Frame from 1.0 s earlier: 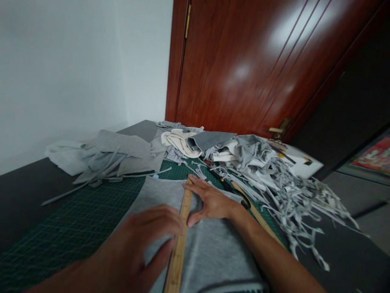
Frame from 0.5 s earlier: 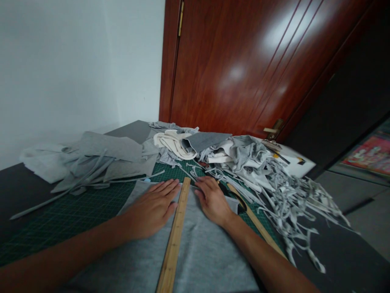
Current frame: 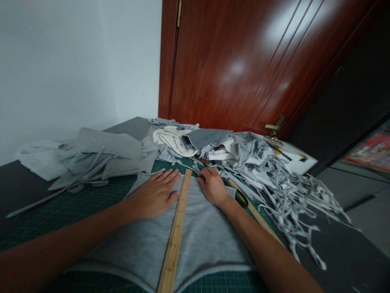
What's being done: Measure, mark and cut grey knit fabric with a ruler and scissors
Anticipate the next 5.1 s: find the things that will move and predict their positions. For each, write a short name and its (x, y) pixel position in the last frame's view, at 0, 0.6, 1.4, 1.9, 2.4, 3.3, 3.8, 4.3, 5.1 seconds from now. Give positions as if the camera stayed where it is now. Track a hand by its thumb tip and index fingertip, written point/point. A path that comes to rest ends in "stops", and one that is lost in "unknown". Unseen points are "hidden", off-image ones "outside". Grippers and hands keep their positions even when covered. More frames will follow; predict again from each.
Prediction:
grey knit fabric panel: (185, 226) (185, 227) (189, 209) stops
left hand: (178, 193)/(181, 176) (176, 190)/(181, 175) (182, 204)/(190, 187) (181, 204)/(190, 189) (180, 203)/(190, 189) (182, 207)/(190, 189) (180, 210)/(189, 189) (184, 217)/(189, 190) (177, 217)/(188, 191)
right hand: (195, 178)/(196, 173) (186, 192)/(184, 185) (185, 194)/(189, 178) (185, 194)/(189, 179) (184, 194)/(189, 178) (183, 194)/(189, 179) (182, 194)/(189, 179) (184, 197)/(188, 180) outside/(165, 242)

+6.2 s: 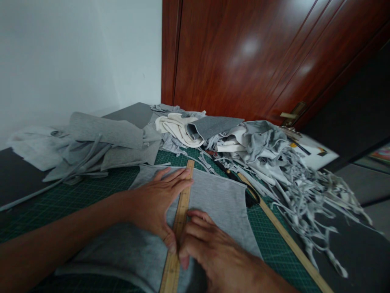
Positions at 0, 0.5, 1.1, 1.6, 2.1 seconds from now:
wooden ruler: (179, 224) (180, 224) (181, 220) (182, 216) (181, 214)
left hand: (178, 255)/(193, 182) (180, 254)/(194, 182) (178, 249)/(194, 183) (174, 245)/(194, 182) (174, 249)/(193, 183)
right hand: outside/(180, 269) outside/(181, 263) outside/(180, 261) (174, 289)/(176, 259) (173, 276)/(175, 261)

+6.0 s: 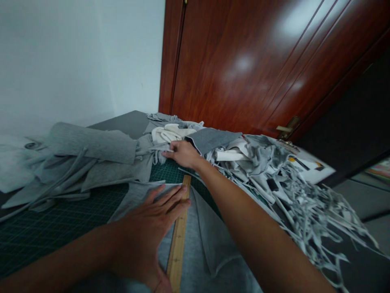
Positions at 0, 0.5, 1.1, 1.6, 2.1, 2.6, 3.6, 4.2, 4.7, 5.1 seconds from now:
wooden ruler: (179, 232) (180, 237) (180, 237) (179, 239) (180, 243) (180, 236) (179, 237) (180, 227) (179, 244) (178, 244)
grey knit fabric panel: (191, 238) (191, 238) (191, 238) (191, 238) (191, 238) (191, 238) (191, 238) (191, 238) (190, 250) (186, 254)
small pink tailor's chalk: hidden hidden hidden hidden hidden hidden (177, 258) (161, 261) (218, 172) (198, 179)
crumpled grey fabric scraps: (158, 151) (159, 128) (156, 142) (150, 137) (148, 136) (154, 141) stops
left hand: outside/(192, 202) (170, 288)/(193, 200) (181, 245)/(194, 201) (172, 265)/(192, 204) (165, 280)/(193, 206) outside/(191, 200) (164, 287)/(191, 205) (173, 276)/(191, 206) outside/(191, 204) outside/(192, 202)
right hand: (161, 150)/(164, 149) (157, 147)/(158, 136) (154, 157)/(155, 151) (151, 156)/(153, 150) (147, 154)/(150, 148) (156, 163)/(157, 156) (173, 273)/(170, 267) (173, 246)/(171, 248) (215, 173)/(217, 173) (194, 175)/(196, 178)

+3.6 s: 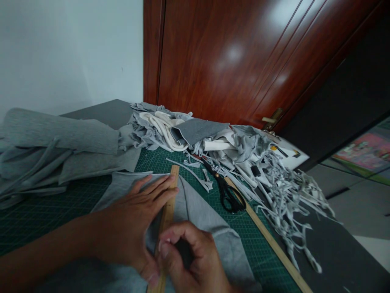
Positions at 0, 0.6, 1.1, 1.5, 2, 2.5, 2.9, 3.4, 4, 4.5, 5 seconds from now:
wooden ruler: (166, 224) (168, 215) (166, 230) (165, 230) (166, 227) (166, 228) (166, 228) (165, 229) stops
grey knit fabric panel: (181, 213) (181, 213) (179, 232) stops
small pink tailor's chalk: (163, 243) (144, 245) (204, 161) (186, 169) (181, 170) (181, 173) (179, 176) (178, 177) (177, 179) (172, 219) (180, 189)
left hand: (152, 270)/(178, 194) (161, 259)/(179, 194) (159, 275)/(179, 193) (160, 276)/(179, 191) (155, 276)/(179, 191) (159, 286)/(177, 190) (158, 283)/(178, 189) (160, 286)/(177, 189) (159, 283)/(177, 188) stops
right hand: (160, 256)/(156, 251) (157, 230)/(156, 233) (201, 162)/(203, 162) (181, 165)/(183, 169) (177, 166)/(178, 169) (175, 171)/(176, 172) (173, 171)/(175, 171) (175, 166)/(177, 165) (174, 174)/(178, 177) (178, 222)/(173, 225) (181, 188)/(181, 186)

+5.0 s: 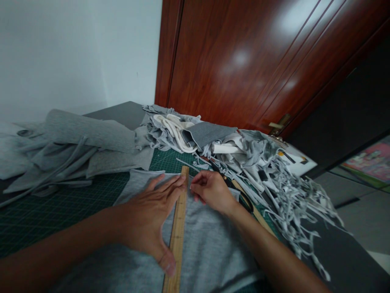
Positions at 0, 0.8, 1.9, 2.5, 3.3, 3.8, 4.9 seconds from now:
wooden ruler: (179, 226) (178, 226) (178, 235) (177, 241) stops
small pink tailor's chalk: (191, 188) (187, 192) (183, 269) (181, 291) outside outside (187, 226)
right hand: (192, 187)/(192, 185) (192, 190)/(191, 193) (184, 274)/(185, 284) outside outside outside (189, 233)/(188, 235)

